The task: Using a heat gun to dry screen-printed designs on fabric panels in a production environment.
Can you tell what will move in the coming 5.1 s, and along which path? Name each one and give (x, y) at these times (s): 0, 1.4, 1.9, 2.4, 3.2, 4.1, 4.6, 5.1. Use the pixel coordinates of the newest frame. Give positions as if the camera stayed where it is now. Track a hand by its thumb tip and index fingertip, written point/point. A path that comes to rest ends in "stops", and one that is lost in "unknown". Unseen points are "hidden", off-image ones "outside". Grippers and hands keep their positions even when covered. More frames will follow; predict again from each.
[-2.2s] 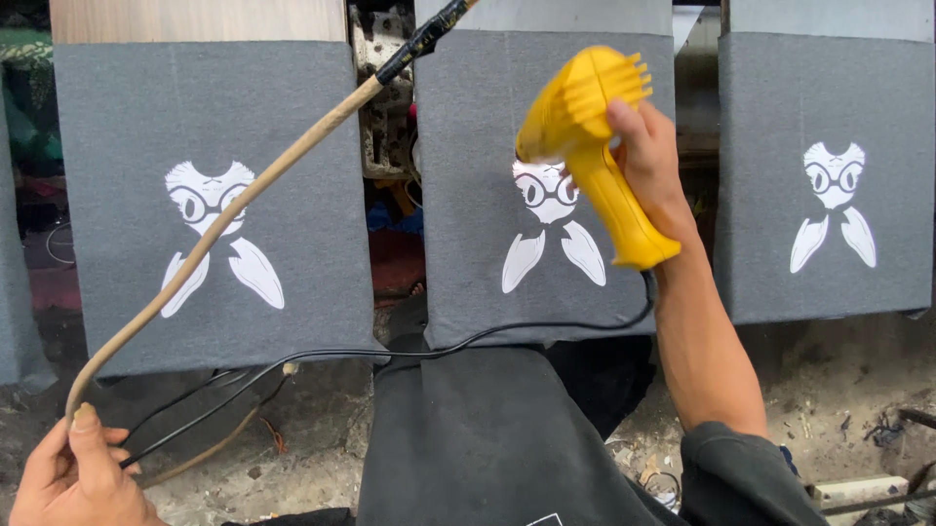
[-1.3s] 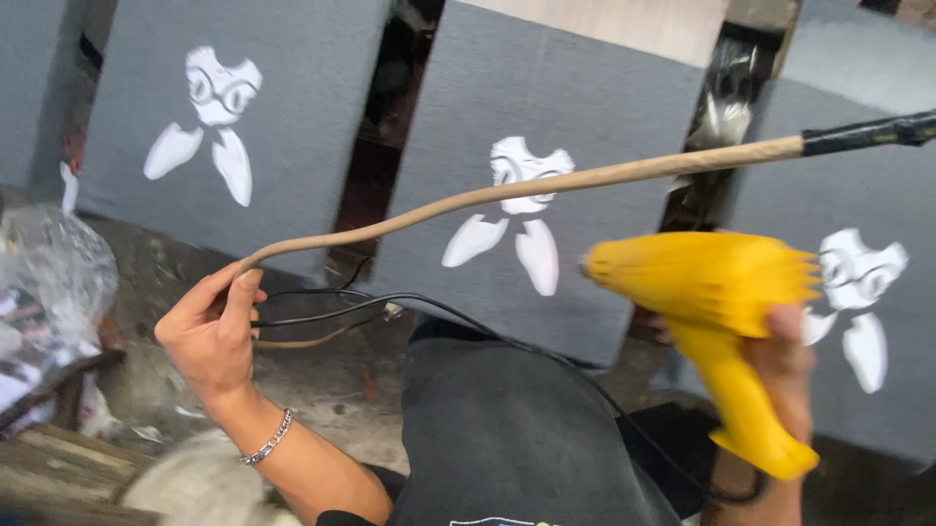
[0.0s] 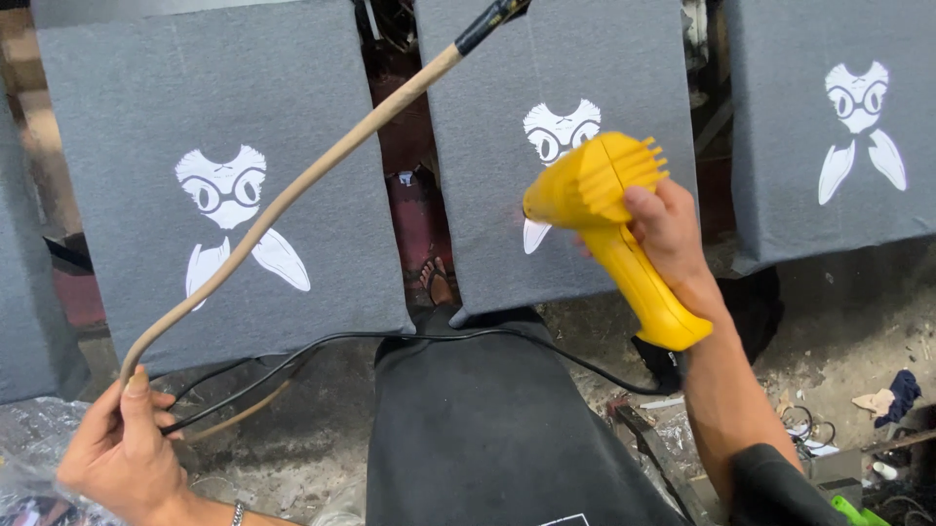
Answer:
yellow heat gun: (607, 212) (598, 267) (602, 272) (679, 216) (683, 199) (719, 216) (719, 242) (722, 245)
beige power cable with black tape: (285, 197) (277, 191) (276, 187) (274, 176) (249, 153) (233, 138) (242, 133) (231, 139)
left hand: (138, 365)/(135, 370) (132, 359)/(130, 361) (136, 349)/(135, 353) (119, 346)/(117, 352) (106, 335)/(118, 348) (103, 317)/(115, 330) (107, 315)/(120, 327) (105, 317)/(123, 337)
right hand: (628, 192)/(607, 192) (610, 248)/(587, 229) (617, 258)/(598, 210) (690, 168)/(670, 169) (714, 169)/(683, 172) (748, 194)/(720, 192) (737, 220)/(714, 218) (744, 221)/(715, 215)

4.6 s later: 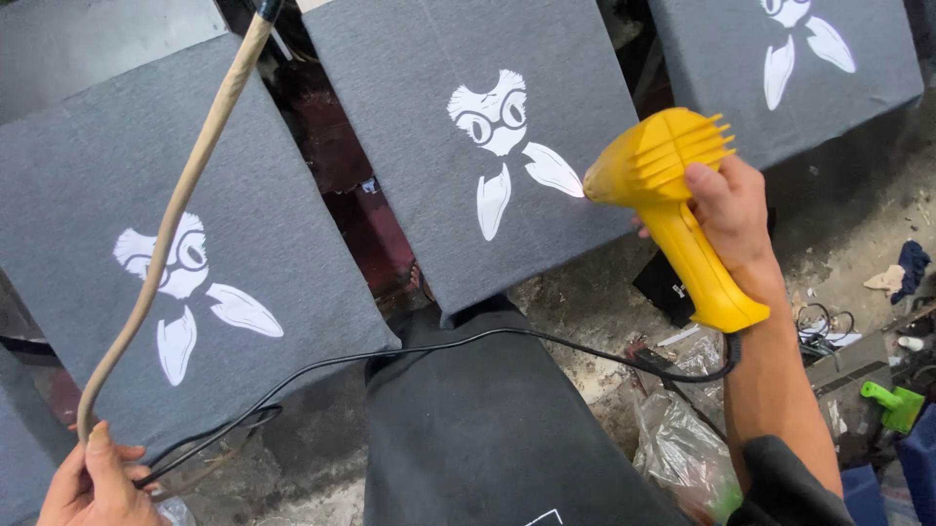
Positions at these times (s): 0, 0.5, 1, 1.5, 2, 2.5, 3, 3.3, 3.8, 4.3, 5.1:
yellow heat gun: (665, 193) (668, 196) (566, 135) (564, 110) (576, 85) (549, 62) (516, 44) (552, 72) (560, 21) (587, 22) (541, 92)
beige power cable with black tape: (175, 207) (167, 216) (196, 241) (239, 243) (240, 241) (252, 253) (258, 252) (255, 245) (242, 241) (225, 248) (234, 254)
left hand: (95, 426)/(113, 432) (94, 428)/(120, 439) (102, 468)/(109, 475) (151, 464)/(144, 463) (156, 465)/(148, 468) (165, 475)/(157, 476) (174, 471)/(166, 474) (168, 463)/(170, 464) (160, 453)/(157, 456) (140, 463)/(135, 464) (154, 465)/(151, 466)
right hand: (675, 169)/(656, 168) (680, 169)/(656, 166) (580, 98)/(562, 101) (582, 85)/(563, 89) (582, 59)/(574, 64) (559, 26)/(550, 35) (526, 5)/(519, 19) (557, 29)/(546, 39) outside outside (549, 62)/(535, 76)

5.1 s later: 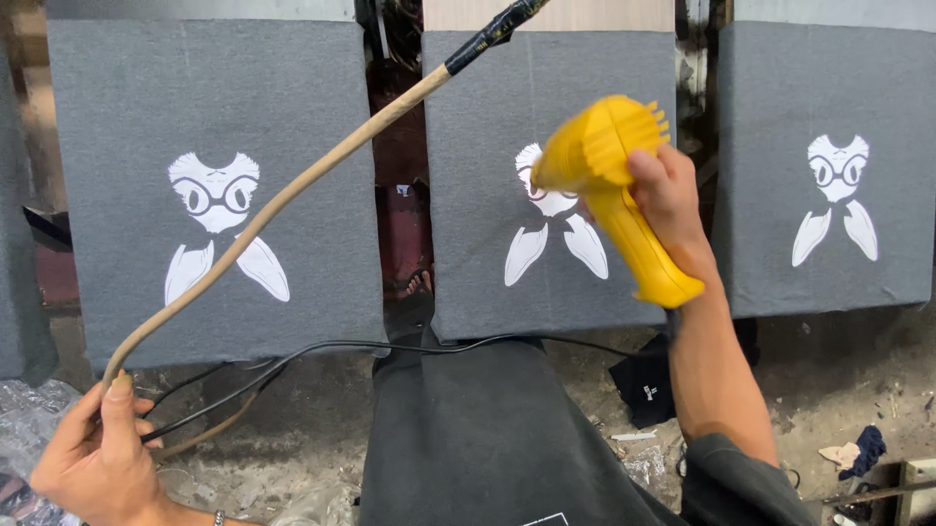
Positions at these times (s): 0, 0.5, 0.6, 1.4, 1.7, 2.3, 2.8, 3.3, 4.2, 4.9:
yellow heat gun: (611, 175) (646, 203) (654, 191) (81, 313) (84, 322) (12, 294) (42, 327) (24, 368) (58, 349) (36, 240)
beige power cable with black tape: (273, 206) (265, 214) (266, 216) outside outside outside outside outside outside outside
left hand: (121, 375)/(116, 374) (106, 385)/(103, 384) (98, 386)/(94, 383) outside outside outside outside outside outside outside
right hand: (630, 155)/(610, 158) (669, 187)/(652, 177) (674, 184)/(664, 175) (35, 310)/(97, 230) (47, 306)/(110, 262) outside/(42, 259) (8, 316)/(69, 294) outside/(56, 286) (36, 334)/(82, 312) outside/(62, 201)

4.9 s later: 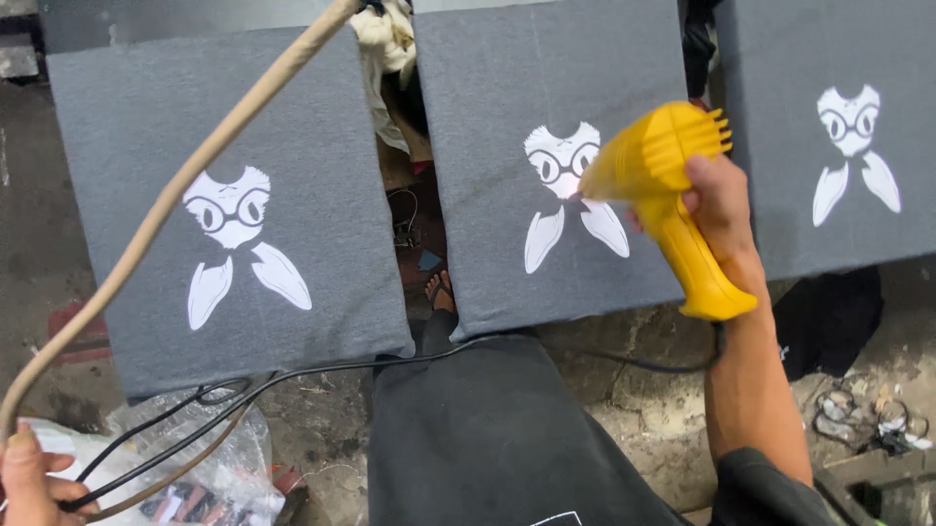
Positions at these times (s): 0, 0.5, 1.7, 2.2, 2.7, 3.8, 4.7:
yellow heat gun: (663, 183) (633, 180) (615, 99) (634, 98) (652, 138) (674, 113) (699, 202)
beige power cable with black tape: (178, 186) (180, 191) (286, 205) (276, 211) (260, 197) (253, 191) (273, 183)
left hand: (23, 429)/(63, 449) (46, 441)/(90, 469) (146, 425)/(132, 428) (137, 421)/(125, 421) (129, 400)/(119, 402) (129, 397)/(130, 397) (156, 365)/(151, 369)
right hand: (678, 166)/(637, 154) (666, 161)/(630, 151) (642, 74)/(605, 76) (657, 69)/(623, 72) (681, 106)/(638, 107) (699, 106)/(663, 101) (710, 171)/(683, 164)

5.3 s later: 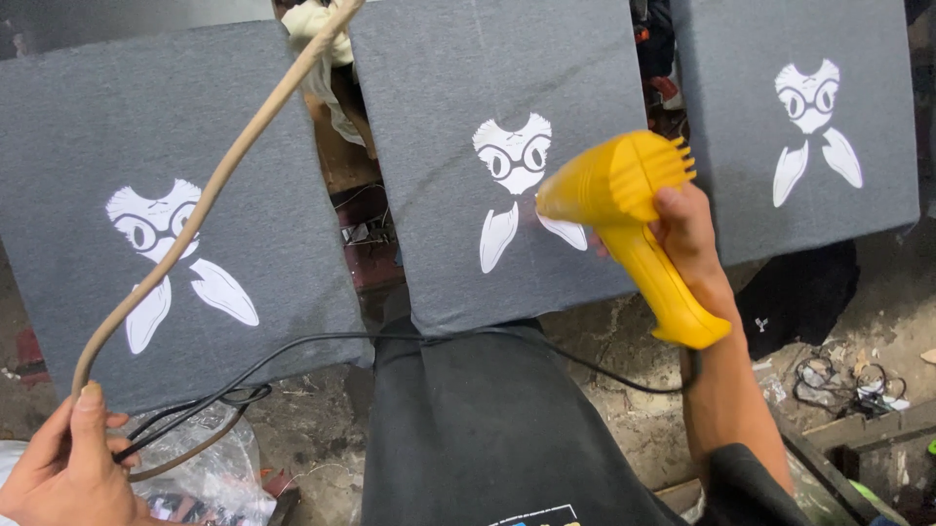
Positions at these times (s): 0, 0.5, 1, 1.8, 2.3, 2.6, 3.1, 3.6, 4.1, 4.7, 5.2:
yellow heat gun: (624, 209) (630, 236) (659, 271) (640, 220) (197, 340) (59, 346) (12, 369) outside outside outside (24, 395)
beige power cable with black tape: (219, 178) (214, 173) (189, 184) (163, 212) (91, 257) outside outside outside outside outside outside
left hand: (90, 384)/(86, 387) (88, 380)/(90, 381) (74, 393)/(61, 393) (42, 421)/(43, 422) outside outside outside outside outside outside outside
right hand: (654, 201)/(610, 188) (652, 221)/(621, 212) (677, 246)/(646, 227) (677, 207)/(630, 179) (184, 337)/(193, 259) (21, 350)/(77, 305) outside/(32, 335) outside/(11, 332) outside/(25, 338) outside/(3, 365) outside/(51, 332)

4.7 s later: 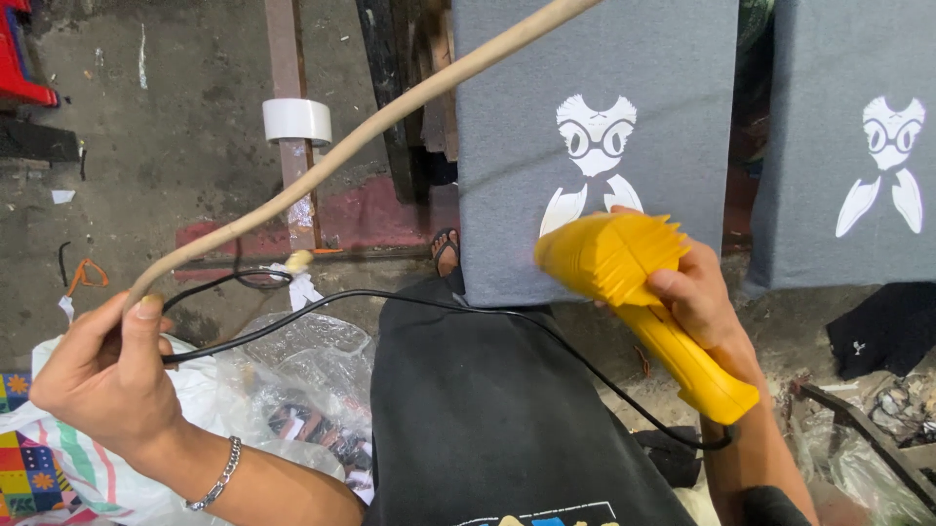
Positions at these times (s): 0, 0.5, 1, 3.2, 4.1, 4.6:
yellow heat gun: (626, 288) (654, 252) (680, 203) (709, 177) (655, 113) (678, 75)
beige power cable with black tape: (344, 149) (322, 122) (339, 112) hidden (210, 111) (240, 176)
left hand: (147, 297)/(134, 290) (155, 272)/(148, 265) (153, 281)/(143, 277) unknown
right hand: (651, 267)/(619, 224) (681, 239)/(653, 204) (709, 198)/(682, 194) (744, 145)/(718, 151) (684, 83)/(667, 108) (702, 42)/(694, 64)

